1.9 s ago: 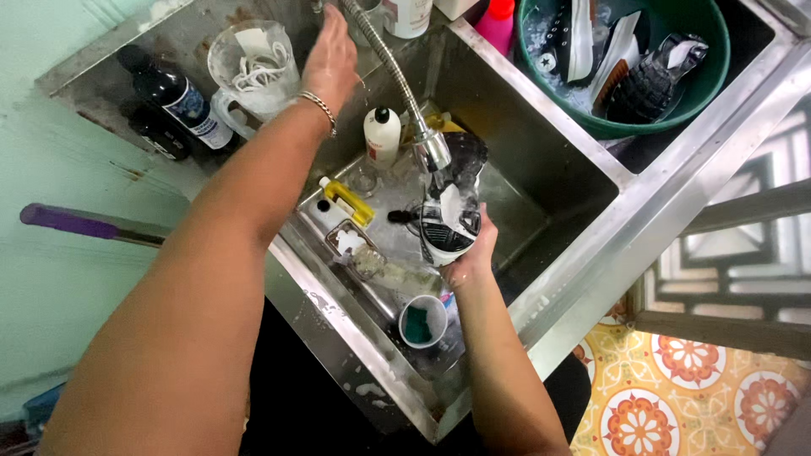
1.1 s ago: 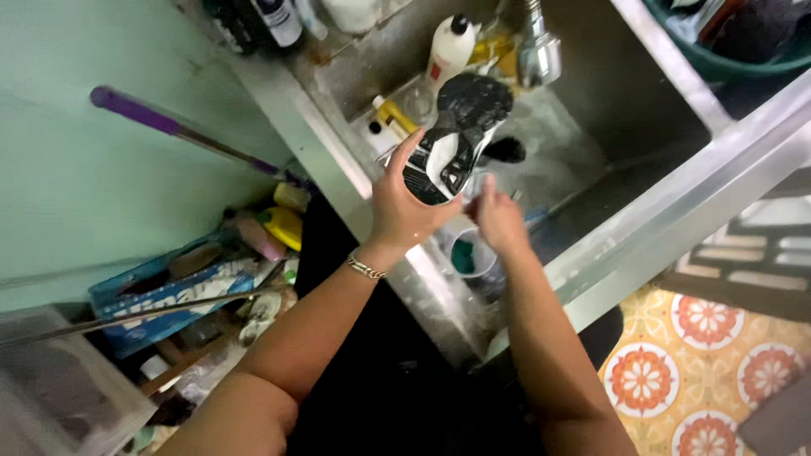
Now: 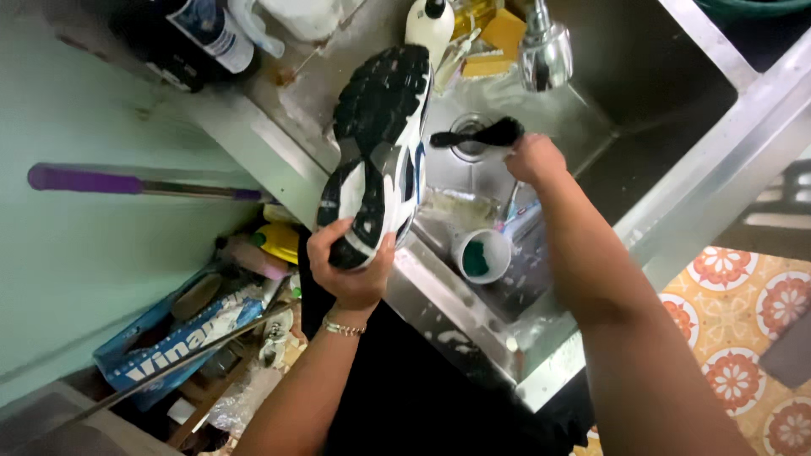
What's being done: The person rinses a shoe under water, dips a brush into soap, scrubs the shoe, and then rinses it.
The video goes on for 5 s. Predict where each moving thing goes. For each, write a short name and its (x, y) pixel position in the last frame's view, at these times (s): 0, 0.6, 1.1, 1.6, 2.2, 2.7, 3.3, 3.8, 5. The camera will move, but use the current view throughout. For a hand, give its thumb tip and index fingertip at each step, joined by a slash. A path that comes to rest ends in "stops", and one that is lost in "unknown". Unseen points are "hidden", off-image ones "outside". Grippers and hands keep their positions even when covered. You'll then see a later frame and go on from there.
black-soled white sneaker: (378, 155) (398, 156) (426, 170) (433, 199) (544, 295) (537, 289) stops
yellow scrub brush: (488, 65) (491, 162) (494, 233) (544, 243) (633, 261) (574, 318) (574, 340) (575, 321) (559, 352)
left hand: (391, 237)/(349, 224) (410, 235)/(370, 216) (427, 254)/(400, 229) (425, 275)/(393, 249) (525, 361)/(497, 327) (542, 333)/(519, 312) (529, 336)/(511, 319) (525, 335)/(511, 321) (535, 349)/(503, 298)
right hand: (514, 158)/(516, 153) (479, 112)/(481, 90) (496, 247)/(499, 231) (480, 255)/(480, 252) (637, 274)/(643, 231) (550, 312)/(555, 290) (543, 330)/(575, 315) (549, 319)/(563, 302) (526, 349)/(526, 324)

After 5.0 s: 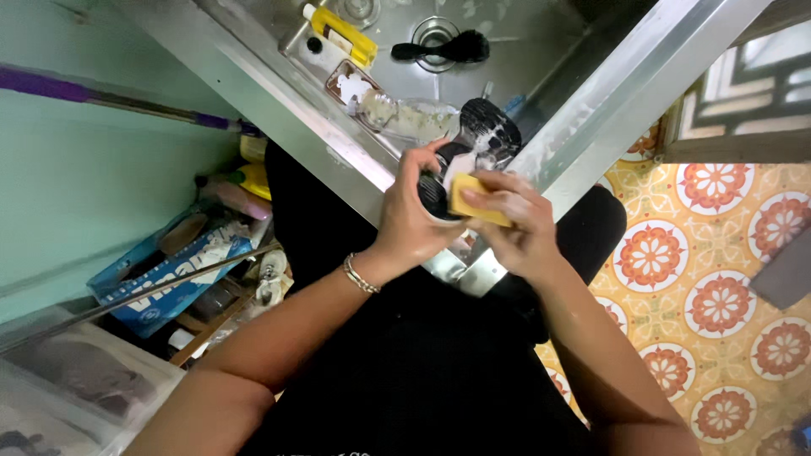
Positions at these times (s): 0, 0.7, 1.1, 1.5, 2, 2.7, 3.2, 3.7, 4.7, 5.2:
black-soled white sneaker: (471, 158) (459, 177) (477, 142) (462, 176) (472, 150) (452, 186) (464, 180) (452, 186) stops
yellow scrub brush: (479, 200) (478, 149) (446, 186) (461, 169) (450, 200) (491, 159) (448, 192) (510, 128) (473, 182) (470, 188)
left hand: (473, 219)/(437, 167) (465, 225)/(445, 141) (467, 230)/(426, 140) (459, 229)/(448, 141) (461, 225)/(450, 146) (433, 257)/(420, 170) (437, 259)/(419, 194) (444, 252)/(415, 205) (434, 248)/(408, 194) (429, 245)/(405, 192)
right hand: (464, 221)/(463, 196) (460, 176)/(463, 156) (436, 208)/(436, 188) (463, 197)/(463, 187) (453, 226)/(443, 209) (491, 183)/(488, 176) (527, 140)/(540, 118) (504, 147)/(510, 125) (459, 193)/(455, 194) (469, 208)/(471, 202)

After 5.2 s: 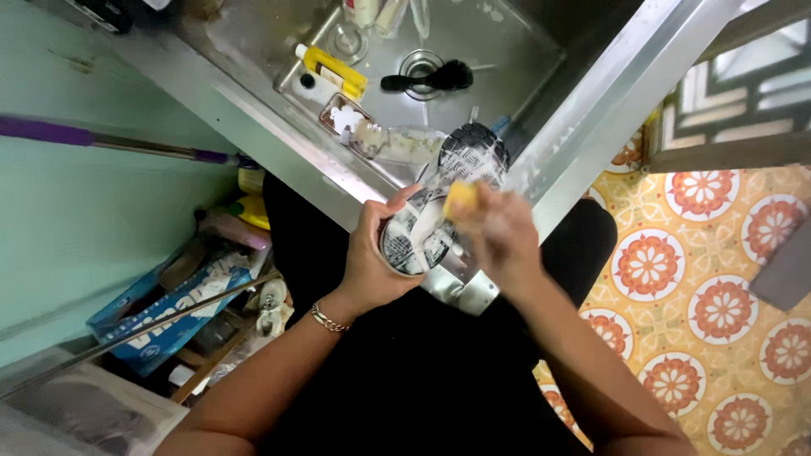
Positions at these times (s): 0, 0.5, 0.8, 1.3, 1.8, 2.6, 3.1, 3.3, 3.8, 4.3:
black-soled white sneaker: (444, 198) (442, 197) (441, 197) (464, 197) (435, 214) (472, 194) (472, 194) (488, 201) (485, 198) (482, 199)
yellow scrub brush: (463, 203) (477, 187) (461, 205) (572, 152) (508, 135) (487, 195) (503, 179) (557, 129) (548, 94) (536, 121)
left hand: (426, 260)/(399, 211) (425, 260)/(397, 210) (428, 259)/(399, 209) (452, 288)/(400, 233) (417, 146)/(465, 110) (478, 97)/(516, 114) (462, 91)/(511, 110) (469, 89)/(528, 99) (435, 89)/(513, 86) (405, 94)/(504, 91)
right hand: (463, 223)/(464, 217) (486, 193)/(485, 197) (457, 229)/(467, 219) (534, 146)/(581, 124) (466, 182)/(495, 82) (461, 210)/(478, 180) (487, 205)/(506, 173) (533, 146)/(560, 100) (524, 112)/(533, 70) (510, 141)/(521, 99)

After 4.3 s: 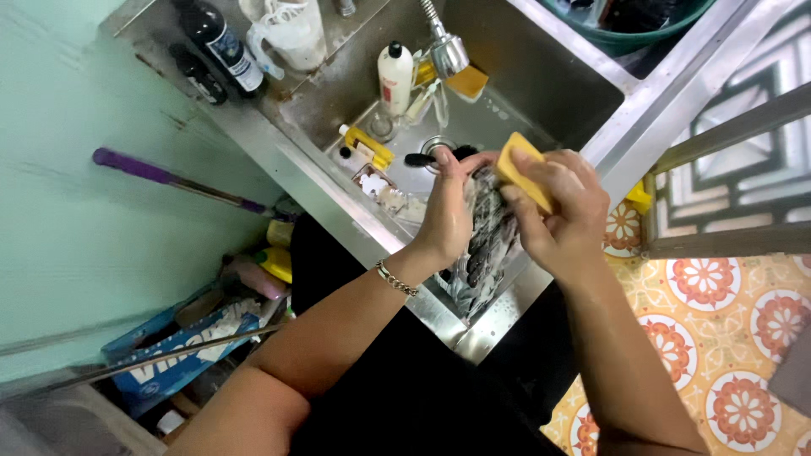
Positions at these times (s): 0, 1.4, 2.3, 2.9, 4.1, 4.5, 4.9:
black-soled white sneaker: (484, 238) (481, 232) (481, 219) (476, 217) (350, 175) (352, 177) (422, 204)
yellow scrub brush: (526, 174) (523, 214) (480, 259) (497, 256) hidden hidden (512, 178)
left hand: (429, 151)/(504, 157) (519, 168)/(521, 162) (504, 180)/(508, 157) (494, 184)/(501, 162) (328, 121)/(351, 111) (326, 122)/(341, 111) (420, 142)/(433, 130)
right hand: (507, 187)/(515, 158) (507, 222)/(532, 207) (511, 223)/(528, 213) (486, 240)/(503, 224) (461, 243)/(460, 245) (470, 239)/(462, 241) (514, 182)/(517, 155)

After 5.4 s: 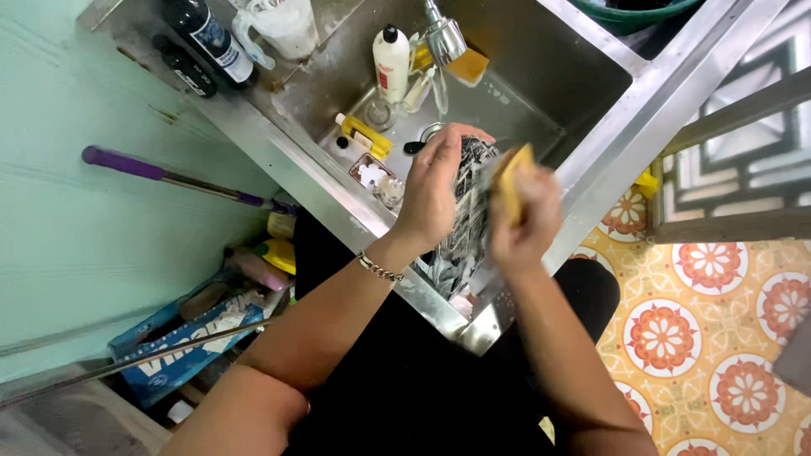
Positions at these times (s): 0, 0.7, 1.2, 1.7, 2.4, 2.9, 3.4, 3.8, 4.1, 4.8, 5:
black-soled white sneaker: (464, 218) (463, 219) (467, 230) (471, 216) (483, 204) (478, 206) (479, 217) (479, 210) (488, 207) (478, 212) (476, 212)
yellow scrub brush: (512, 185) (475, 203) (494, 159) (523, 174) (490, 235) (482, 235) (512, 208) (492, 240) (483, 249) (509, 220) (506, 228)
left hand: (449, 129)/(488, 140) (460, 142)/(505, 143) (446, 139)/(487, 144) (453, 140)/(496, 144) (476, 145)/(509, 151) (513, 174)/(511, 142) (512, 169)/(512, 136) (513, 179)/(497, 119) (512, 174)/(499, 120) (493, 174)/(485, 122) (490, 175)/(484, 125)
right hand: (495, 202)/(516, 183) (460, 221)/(471, 195) (482, 185)/(503, 176) (511, 189)/(533, 174) (510, 212)/(521, 205) (503, 210)/(521, 200) (507, 215)/(514, 200) (478, 243)/(492, 234) (479, 228)/(489, 233) (486, 229)/(501, 222) (485, 227)/(500, 221)

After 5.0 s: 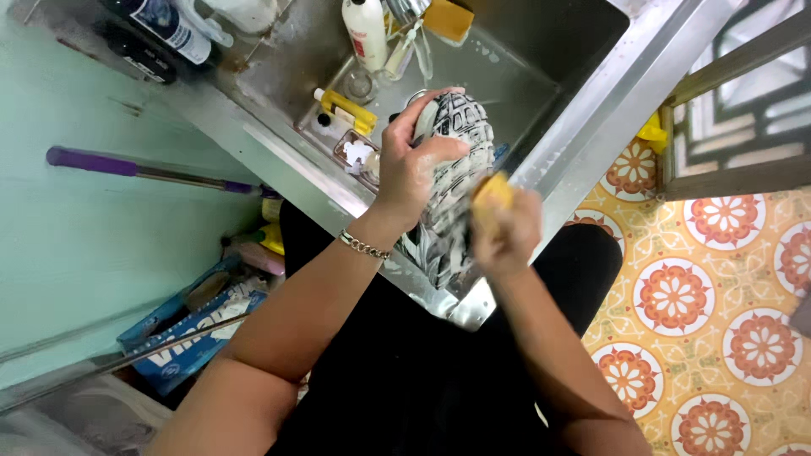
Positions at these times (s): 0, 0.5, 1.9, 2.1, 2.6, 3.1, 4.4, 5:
black-soled white sneaker: (454, 190) (449, 183) (423, 200) (415, 197) (421, 201) (420, 203) (316, 182) (368, 174)
yellow scrub brush: (492, 203) (453, 237) (478, 202) (468, 205) (477, 206) (480, 208) hidden (410, 195)
left hand: (464, 149)/(455, 93) (460, 151)/(452, 95) (431, 171)/(413, 113) (417, 169)/(397, 113) (429, 184)/(410, 125) (423, 191)/(404, 132) (336, 259)/(308, 238) (399, 240)/(377, 177)
right hand: (469, 204)/(485, 196) (445, 233)/(453, 228) (454, 191)/(469, 182) (451, 214)/(468, 195) (460, 216)/(476, 199) (458, 219)/(474, 201) (440, 210)/(449, 208) (409, 231)/(398, 171)

